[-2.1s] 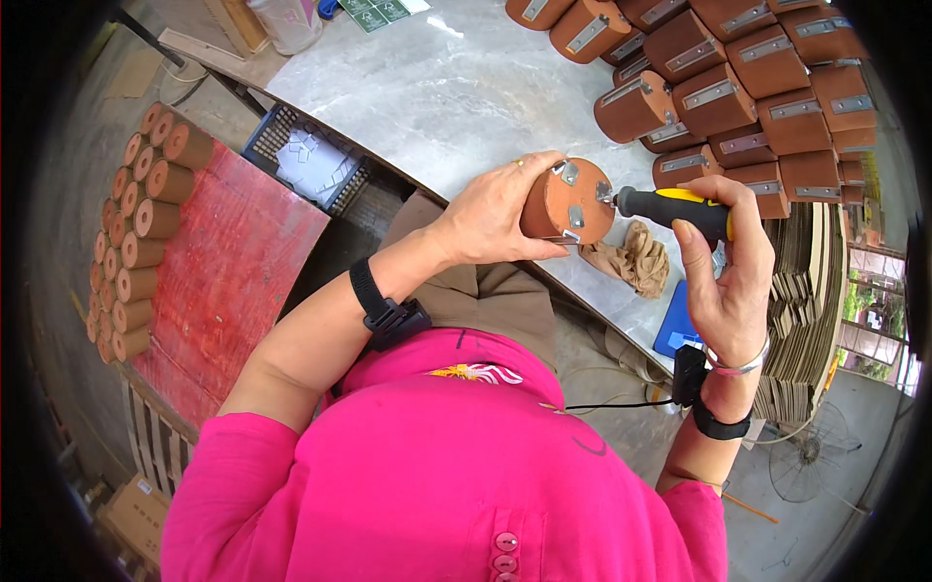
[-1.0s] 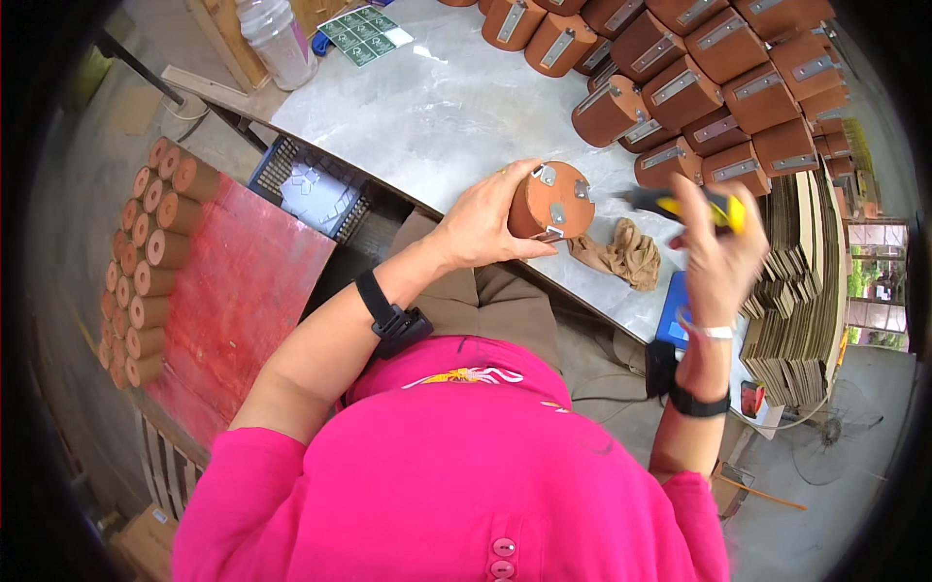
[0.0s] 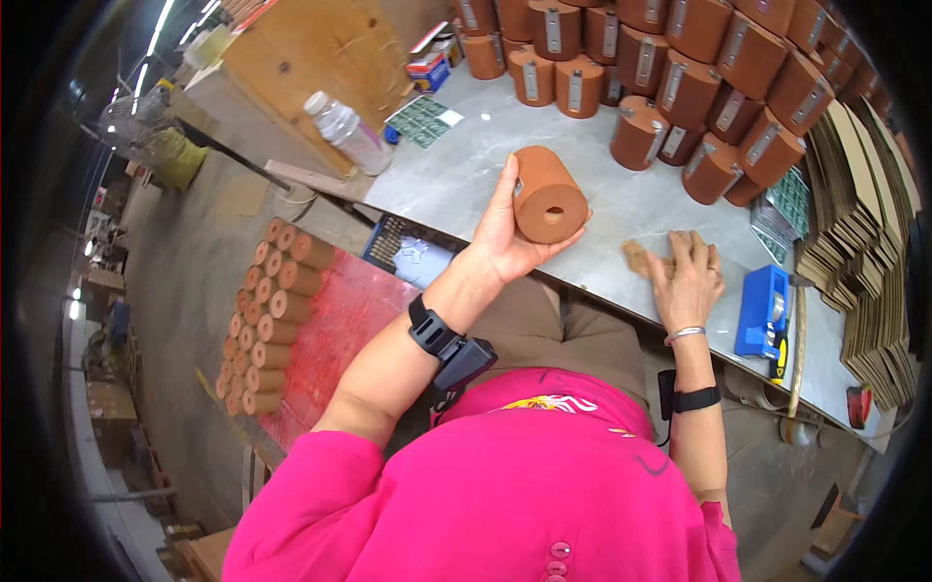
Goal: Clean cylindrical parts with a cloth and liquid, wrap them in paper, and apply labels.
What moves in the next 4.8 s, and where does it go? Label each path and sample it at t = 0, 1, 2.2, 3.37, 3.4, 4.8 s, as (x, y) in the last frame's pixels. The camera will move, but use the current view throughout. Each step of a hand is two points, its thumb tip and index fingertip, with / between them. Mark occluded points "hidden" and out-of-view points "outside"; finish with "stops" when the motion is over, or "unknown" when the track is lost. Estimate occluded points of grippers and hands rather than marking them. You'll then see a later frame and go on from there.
brown cylinder with metal brackets: (548, 195) (584, 200) (569, 239) (562, 231) (559, 231) (574, 197)
crumpled tan cloth: (651, 260) (577, 229) (579, 211) (665, 197) (669, 201) (691, 247)
left hand: (506, 154)/(558, 177) (554, 170)/(607, 181) (541, 196)/(581, 204) (523, 200)/(577, 207) (514, 199)/(571, 205) (572, 228)/(574, 158)
right hand: (667, 259)/(680, 237) (575, 246)/(571, 220) (590, 223)/(588, 201) (662, 194)/(670, 191) (668, 198)/(675, 196) (697, 261)/(709, 241)

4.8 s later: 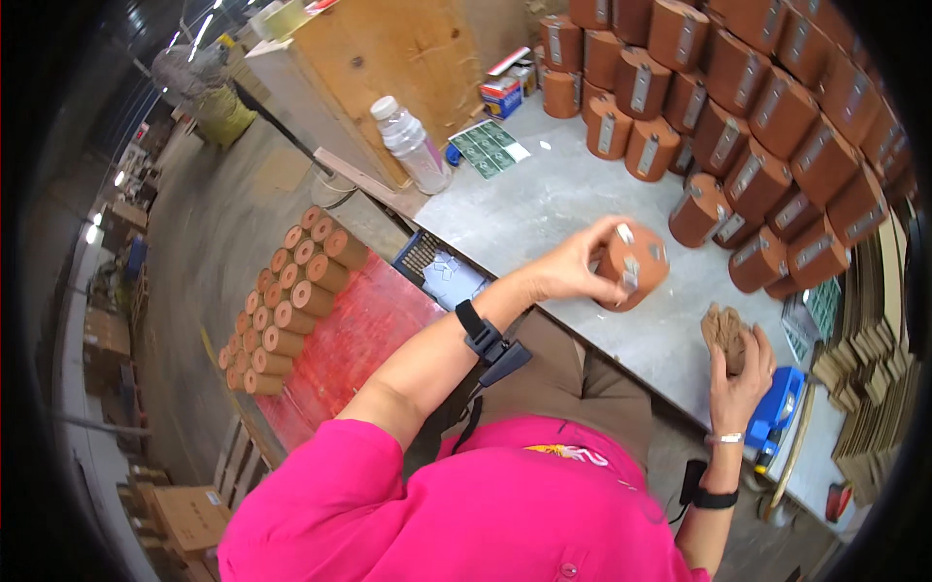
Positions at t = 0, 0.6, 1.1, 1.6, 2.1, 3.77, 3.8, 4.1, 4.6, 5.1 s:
sheet of green labels: (488, 148) (488, 148) (493, 270) (541, 258) (516, 261) (544, 169) (545, 169) (530, 178) stops
single green label: hidden hidden hidden hidden (551, 290) (626, 261) (623, 261) (625, 257) (619, 287) (605, 287)
left hand: (622, 299)/(638, 227) (565, 261)/(538, 211) (520, 301)/(530, 282) (495, 306)/(492, 261) (528, 290)/(541, 277) (528, 195)/(522, 174) (527, 193)/(519, 170) (556, 227)/(547, 177) (594, 301)/(591, 291) (599, 301)/(586, 292)
right hand: (727, 350)/(743, 333) (708, 338)/(716, 315) (603, 315)/(605, 294) (616, 271)/(628, 269) (585, 280)/(598, 263) (639, 268)/(639, 263) (636, 272)/(637, 265) (634, 268)/(633, 261) (630, 292)/(631, 291) (620, 291)/(621, 273)

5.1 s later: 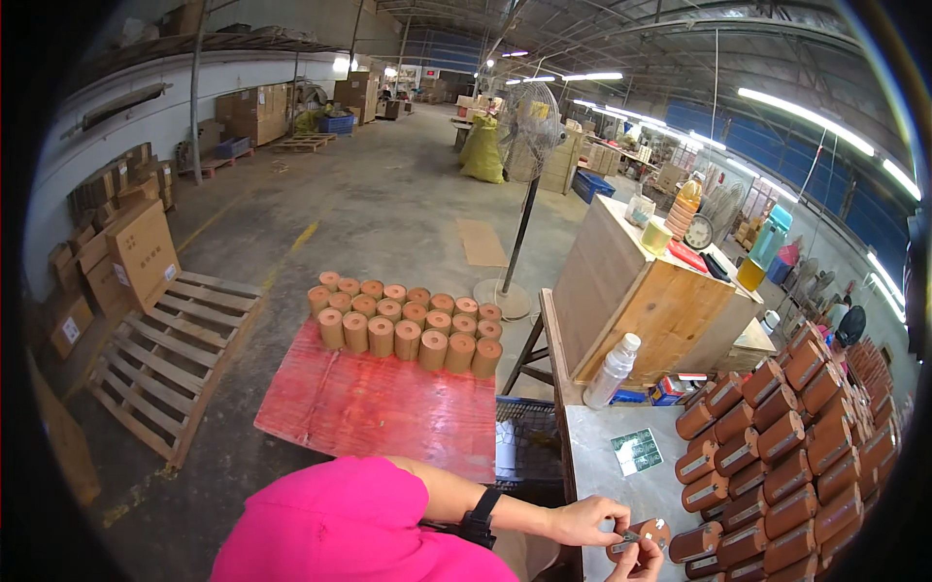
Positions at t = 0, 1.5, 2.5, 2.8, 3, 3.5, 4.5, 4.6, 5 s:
brown cylinder with metal brackets: (638, 541) (623, 543) (636, 548) (639, 542) (632, 552) (614, 569) (596, 574) (598, 560) (604, 538)
single green label: (629, 537) (646, 557) (649, 549) (650, 545) (642, 553) (626, 576) (621, 559) (620, 558) (624, 542)
left hand: (617, 541)/(616, 532) (650, 515)/(649, 532) (643, 555)/(649, 524) (652, 540)/(653, 520) (652, 535)/(654, 532) (618, 564)/(634, 565) (587, 580)/outside (617, 553)/(612, 573) (621, 539)/(621, 545)
right hand: (636, 544)/(642, 537) (652, 561)/(644, 566) (647, 558)/(636, 564) (654, 551)/(664, 554) (656, 550)/(677, 546) (660, 554)/(685, 550) (573, 567)/(613, 552) outside unknown

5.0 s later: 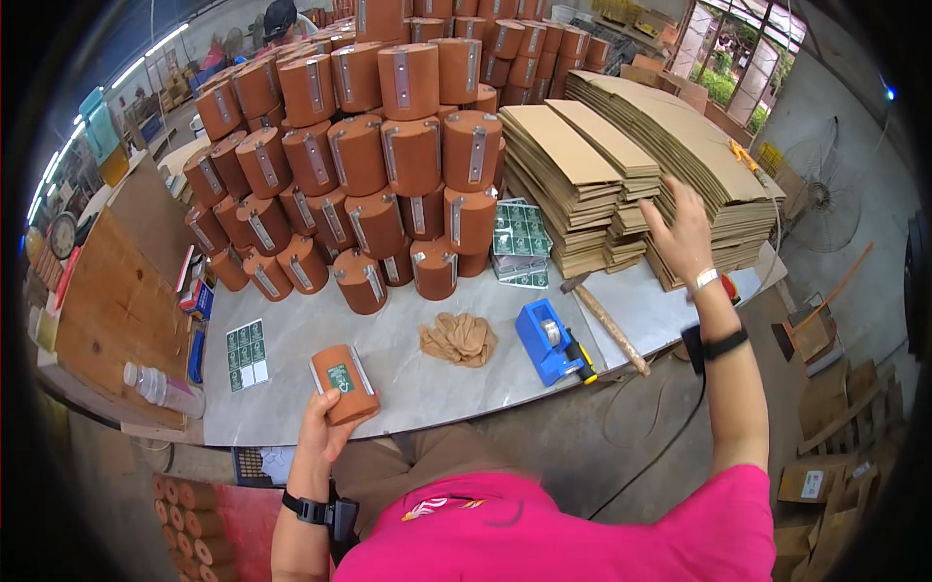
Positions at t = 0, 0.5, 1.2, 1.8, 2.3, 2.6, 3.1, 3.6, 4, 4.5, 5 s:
brown cylinder with metal brackets: (345, 386) (351, 385) (364, 383) (356, 394) (348, 369) (354, 366) (356, 367) (342, 366) (351, 372) (358, 373) (370, 357)
single green label: (341, 378) (352, 375) (369, 379) (364, 384) hidden hidden hidden hidden hidden hidden hidden
brown cardboard wrapping strip: hidden hidden (458, 97) (370, 365) (369, 396) (369, 398) (367, 397) (347, 376) (345, 370) (345, 364) (359, 354)
left hand: (332, 391)/(349, 374) (347, 393)/(360, 377) (352, 411)/(357, 345) (359, 403)/(365, 367) (357, 402)/(328, 345) (360, 398)/(335, 346) (360, 383)/(338, 343) (342, 360)/(342, 353) (342, 373)/(345, 354) (343, 361)/(342, 354) (355, 335)/(362, 338)
right hand: (646, 204)/(667, 178) (604, 151)/(622, 145) (436, 280)/(433, 246) (444, 396)/(416, 380) (439, 419)/(404, 403) (439, 422)/(406, 407) (438, 422)/(403, 405) (363, 366)/(365, 353) (356, 363)/(361, 343) (346, 345)/(345, 325) (345, 345)/(349, 324)

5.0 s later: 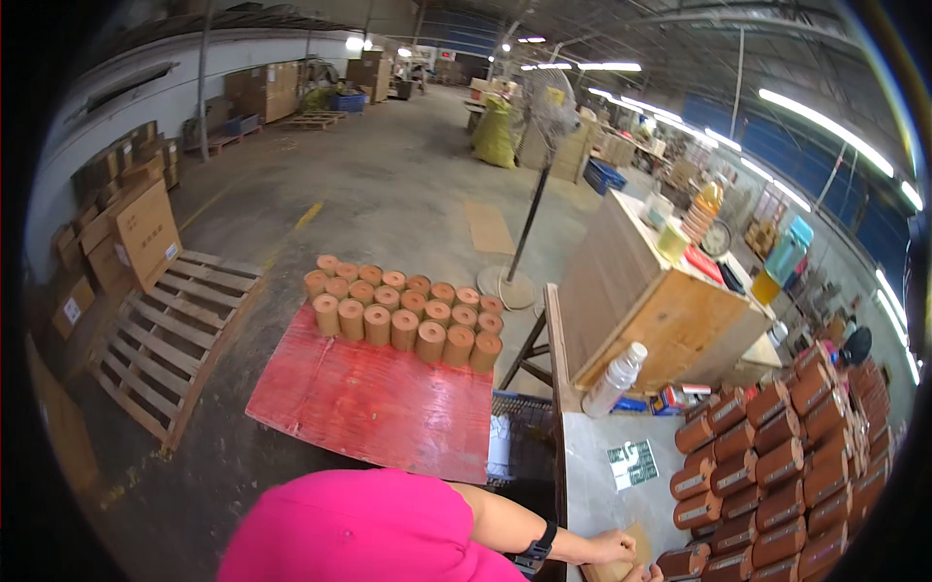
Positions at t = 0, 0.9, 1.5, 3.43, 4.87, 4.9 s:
brown cylinder with metal brackets: (615, 569) (632, 557) (641, 550) (624, 571) outside outside
brown cardboard wrapping strip: (619, 560) (650, 532) (640, 549) (614, 574) outside outside
left hand: (634, 556)/(627, 559) (639, 534)/(628, 510) (631, 557)/(635, 545) outside/(644, 560) outside outside
right hand: (636, 555)/(648, 554) (606, 544)/(629, 524) (642, 553)/(638, 535) outside/(618, 580) outside outside

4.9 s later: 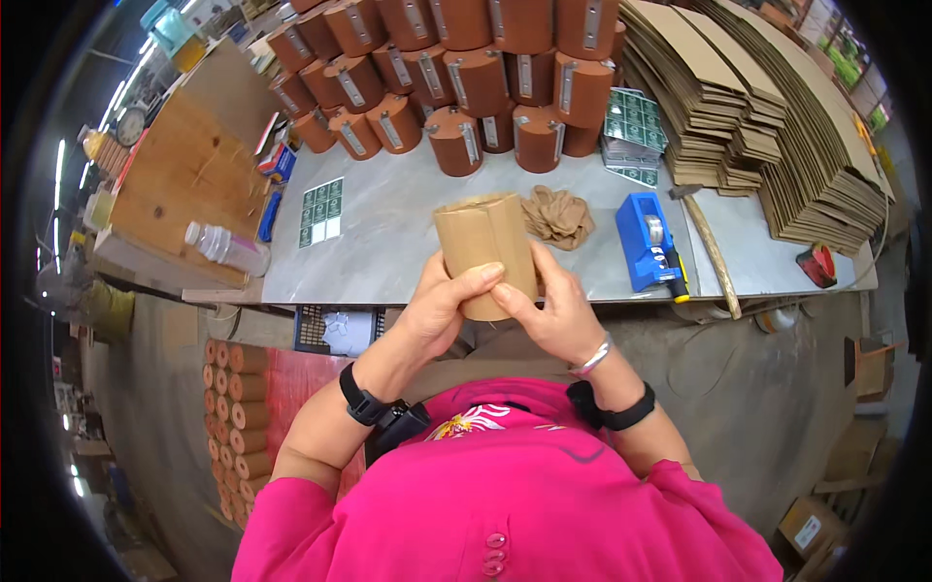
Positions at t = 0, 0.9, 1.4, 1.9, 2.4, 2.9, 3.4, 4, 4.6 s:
brown cylinder with metal brackets: (486, 255) (611, 173) (617, 182) (618, 181) (613, 189) (591, 217) (412, 285) (297, 408) (305, 423)
brown cardboard wrapping strip: (486, 255) (611, 173) (617, 182) (618, 181) (613, 189) (591, 217) (413, 291) (293, 407) (311, 423)
blue tape dispenser: (647, 240) (634, 230) (627, 222) (627, 222) (627, 222) (627, 222) (627, 222) (627, 222) hidden
piece of clear tape: hidden hidden (638, 220) (651, 254) (638, 215) (601, 226) (426, 298) hidden hidden
left hand: (497, 270)/(495, 239) (621, 175)/(618, 167) (630, 193)/(625, 174) (630, 191)/(629, 171) (627, 214)/(621, 168) (600, 246)/(600, 184) (396, 284)/(427, 229) (274, 415)/(294, 396) (304, 424)/(314, 426)
right hand: (495, 290)/(511, 235) (624, 243)/(649, 238) (647, 218)/(646, 231) (653, 259)/(649, 275) (645, 212)/(648, 226) (608, 222)/(655, 218) (424, 295)/(427, 220) (394, 284)/(385, 266) (400, 280)/(388, 264)

